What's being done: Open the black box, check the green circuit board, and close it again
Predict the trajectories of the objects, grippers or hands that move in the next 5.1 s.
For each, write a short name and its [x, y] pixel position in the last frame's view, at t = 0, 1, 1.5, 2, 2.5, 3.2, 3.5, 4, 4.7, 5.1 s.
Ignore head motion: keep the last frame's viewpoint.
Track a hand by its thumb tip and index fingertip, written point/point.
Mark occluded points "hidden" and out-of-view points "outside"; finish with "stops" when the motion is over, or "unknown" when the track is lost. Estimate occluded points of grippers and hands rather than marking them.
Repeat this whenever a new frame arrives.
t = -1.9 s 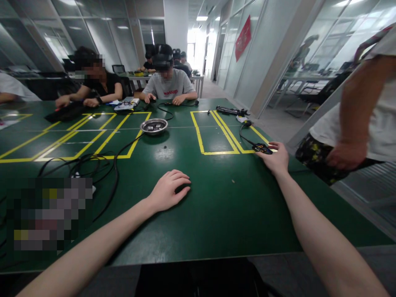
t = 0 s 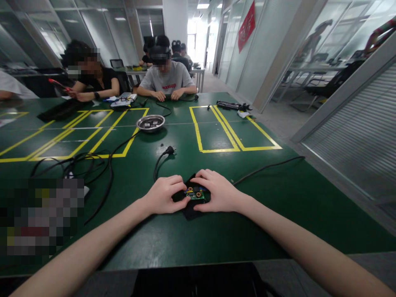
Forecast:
black box base: [194, 212] [192, 199] [192, 197] [194, 198] [194, 198] [194, 198] [194, 198] [194, 199] [194, 193] [194, 192]
black box lid: [195, 181] [192, 171] stops
green circuit board with power cord: [196, 194] [194, 183] [193, 183] [193, 183] [193, 182] [193, 182] [194, 188] [194, 195] [194, 191] [194, 190]
left hand: [188, 196]/[185, 194] [185, 186]/[185, 180] [185, 186]/[186, 179] [185, 185]/[186, 179] [183, 185]/[185, 181] [177, 176]/[172, 185] [176, 177]/[164, 188] [179, 185]/[165, 194] [178, 181]/[165, 191] [179, 182]/[168, 192]
right hand: [194, 210]/[189, 184] [195, 192]/[191, 175] [198, 191]/[189, 177] [208, 182]/[209, 181] [209, 179]/[211, 181] [209, 179]/[212, 182] [208, 180]/[213, 185] [208, 188]/[216, 191] [206, 182]/[215, 187] [206, 184]/[215, 189]

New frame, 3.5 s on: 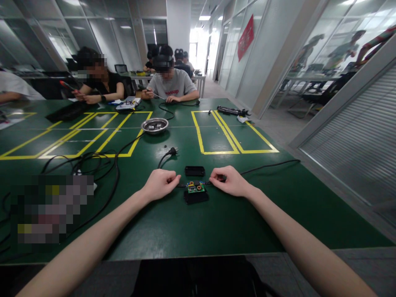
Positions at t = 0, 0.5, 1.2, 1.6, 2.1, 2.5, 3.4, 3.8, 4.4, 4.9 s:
black box base: [196, 198] [196, 197] [196, 192] [196, 191] [195, 188] [196, 189] [196, 189] [196, 189] [196, 189] [196, 185]
black box lid: [195, 171] [195, 171] [195, 171] [195, 171] [195, 171] [194, 171] [196, 177] [196, 179] stops
left hand: [179, 177]/[167, 187] [182, 184]/[168, 192] [180, 180]/[168, 190] [182, 181]/[171, 191] [180, 176]/[177, 181] [190, 191]/[189, 174] [189, 194]/[192, 171] [189, 194]/[192, 176] [190, 193]/[189, 185] [192, 188]/[194, 177]
right hand: [209, 180]/[214, 185] [209, 187]/[216, 190] [208, 182]/[216, 187] [207, 184]/[216, 189] [208, 182]/[213, 186] [206, 180]/[199, 174] [203, 178]/[196, 176] [202, 183]/[198, 180] [205, 194]/[200, 186] [200, 188]/[195, 181]

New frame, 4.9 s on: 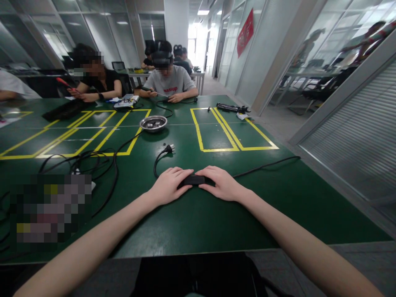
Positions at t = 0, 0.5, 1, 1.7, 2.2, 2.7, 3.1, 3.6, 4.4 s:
black box base: [196, 183] [196, 184] [196, 184] [192, 186] [193, 182] [191, 183] [191, 184] [196, 186] [235, 146]
black box lid: [196, 179] [196, 179] [196, 179] [192, 181] [193, 178] [191, 179] [191, 180] [196, 181] [236, 142]
left hand: [191, 186]/[193, 175] [194, 187]/[195, 177] [194, 186]/[195, 177] [195, 185]/[192, 177] [192, 183]/[190, 178] [192, 186]/[190, 178] [193, 187]/[191, 179] [194, 189]/[192, 183] [183, 176]/[190, 169]
right hand: [199, 185]/[195, 178] [196, 186]/[194, 178] [196, 188]/[196, 178] [202, 182]/[195, 178] [198, 189]/[190, 174] [196, 183]/[190, 176] [196, 181]/[190, 176] [195, 189]/[190, 179] [231, 145]/[233, 137]

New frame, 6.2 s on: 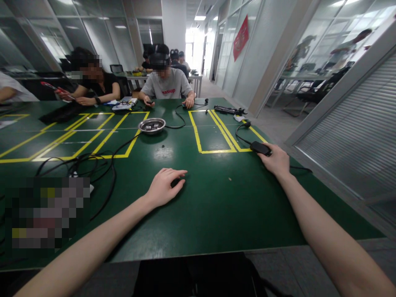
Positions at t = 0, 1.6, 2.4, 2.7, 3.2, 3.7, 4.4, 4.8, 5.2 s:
black box base: [260, 150] hidden [198, 209] [196, 203] [191, 200] stops
black box lid: [260, 147] hidden [193, 171] stops
green circuit board with power cord: hidden hidden [195, 190] [195, 187] [193, 186] [192, 183] [193, 197] stops
left hand: [183, 180]/[188, 174] [184, 182]/[188, 180] [189, 188]/[188, 189] [186, 185]/[187, 184] [186, 184]/[186, 184] [183, 178]/[179, 184] [177, 184]/[162, 194] [179, 185]/[164, 195] [178, 185]/[165, 195]

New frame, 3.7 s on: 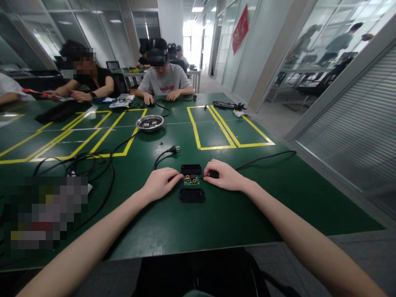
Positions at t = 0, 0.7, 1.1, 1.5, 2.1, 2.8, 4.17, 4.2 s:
green circuit board with power cord: [192, 180] [192, 194] [193, 195] [193, 195] [193, 194] [193, 193] [193, 186] [193, 186]
left hand: [182, 175]/[178, 181] [176, 181]/[161, 191] [178, 182]/[163, 192] [178, 182]/[164, 193] [178, 183]/[165, 193] [178, 184]/[169, 192] [187, 192]/[187, 169] [187, 192]/[187, 169]
right hand: [205, 178]/[207, 179] [207, 191]/[212, 191] [208, 193]/[213, 192] [208, 192]/[212, 191] [208, 194]/[213, 192] [206, 194]/[215, 194] [202, 175]/[198, 170] [202, 175]/[198, 169]

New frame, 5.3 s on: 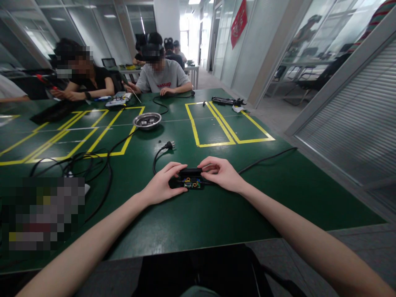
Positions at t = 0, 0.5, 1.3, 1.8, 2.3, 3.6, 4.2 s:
left hand: [186, 188]/[188, 168] [185, 189]/[189, 169] [186, 189]/[189, 177] [186, 188]/[188, 180] [189, 187]/[187, 178] [189, 180]/[189, 177] [190, 185]/[188, 178]
right hand: [201, 175]/[198, 170] [202, 177]/[198, 172] [204, 184]/[198, 179] [203, 190]/[197, 183] [198, 186]/[193, 181] [203, 178]/[190, 173] [194, 184]/[189, 175]

